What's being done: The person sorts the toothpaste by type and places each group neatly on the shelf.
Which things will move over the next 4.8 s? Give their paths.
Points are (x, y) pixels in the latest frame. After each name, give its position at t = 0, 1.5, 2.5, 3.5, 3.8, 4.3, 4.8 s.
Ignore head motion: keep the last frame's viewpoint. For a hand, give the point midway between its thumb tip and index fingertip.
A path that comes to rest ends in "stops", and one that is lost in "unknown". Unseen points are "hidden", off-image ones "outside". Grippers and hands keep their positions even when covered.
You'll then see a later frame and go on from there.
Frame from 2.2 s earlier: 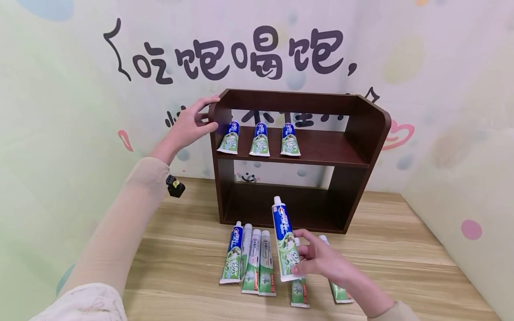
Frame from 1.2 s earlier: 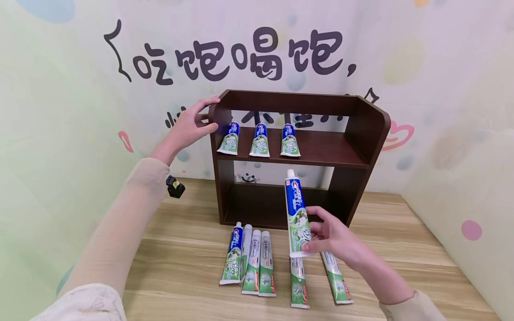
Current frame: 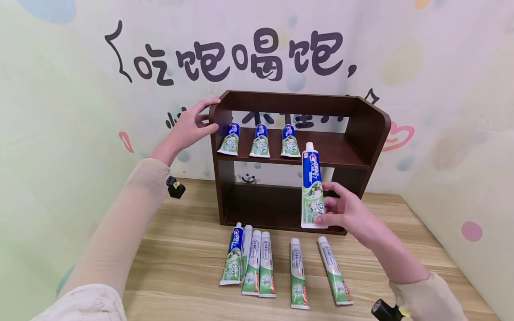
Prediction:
blue and green toothpaste tube: (312, 186) (323, 158) (325, 138) (320, 134) (318, 136) (317, 137) (317, 142)
right hand: (314, 201) (323, 172) (326, 150) (322, 145) stops

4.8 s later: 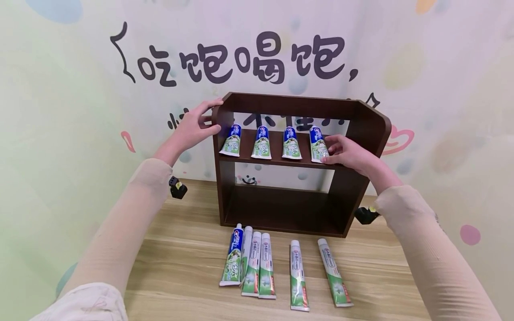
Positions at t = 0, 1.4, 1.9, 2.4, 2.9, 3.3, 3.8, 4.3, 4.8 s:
right hand: (321, 149) (319, 149) (319, 144) (315, 134) (303, 137) (286, 147) (265, 164) (249, 180) (238, 198)

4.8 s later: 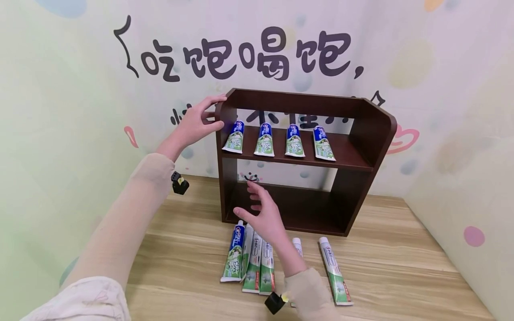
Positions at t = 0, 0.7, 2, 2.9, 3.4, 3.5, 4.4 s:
white and green toothpaste tube: (247, 251) (247, 251) (253, 253) (248, 275) (251, 278) (254, 278) (256, 267)
white and green toothpaste tube: (255, 261) (255, 261) (264, 262) (264, 254) (266, 261) (268, 260) (271, 265)
white and green toothpaste tube: (267, 265) (267, 265) (277, 255) (276, 258) (279, 257) (281, 256) (285, 265)
right hand: (241, 195) (233, 218) (236, 243) (228, 246) (233, 248) (236, 246) (231, 249)

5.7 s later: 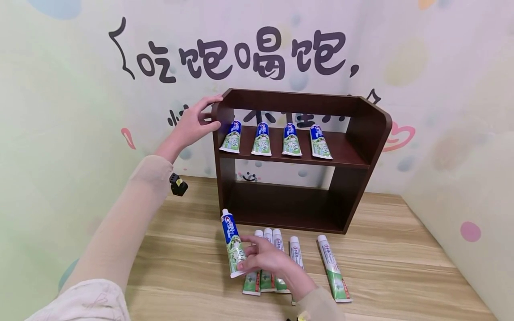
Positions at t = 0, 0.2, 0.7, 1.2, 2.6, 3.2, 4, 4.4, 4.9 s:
blue and green toothpaste tube: (233, 243) (237, 239) (245, 229) (255, 216) (294, 175) (313, 163) (344, 150) (353, 148) (354, 150)
right hand: (237, 252) (241, 248) (248, 240) (257, 229) (296, 193) (315, 179) (345, 166) (353, 162) (355, 162)

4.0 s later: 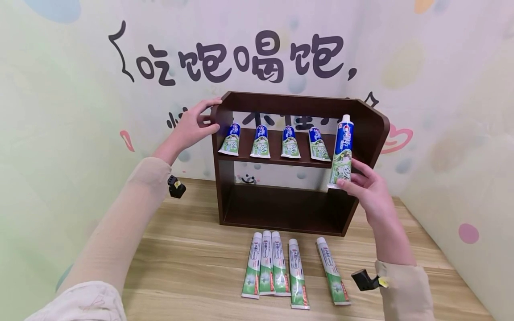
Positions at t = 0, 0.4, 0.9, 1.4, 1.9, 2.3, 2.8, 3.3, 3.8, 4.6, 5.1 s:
blue and green toothpaste tube: (342, 152) (351, 150) (353, 153) (351, 155) (351, 156) (351, 155) (351, 156) (349, 152) (347, 149) stops
right hand: (343, 168) (351, 165) (354, 164) (355, 165) (357, 163) (356, 165) (356, 166) (354, 162) (352, 158) stops

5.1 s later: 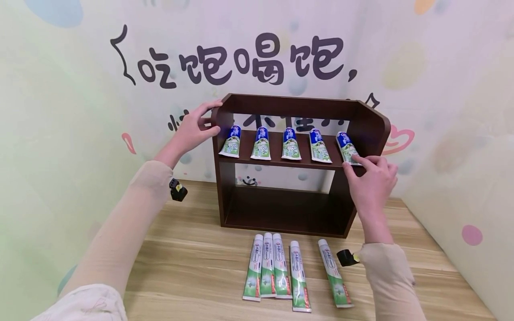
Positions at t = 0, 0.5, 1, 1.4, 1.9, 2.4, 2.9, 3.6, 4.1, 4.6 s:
right hand: (349, 158) (348, 156) (348, 155) (348, 155) (349, 156) (351, 162) (351, 175) (346, 204) (340, 228) (341, 245)

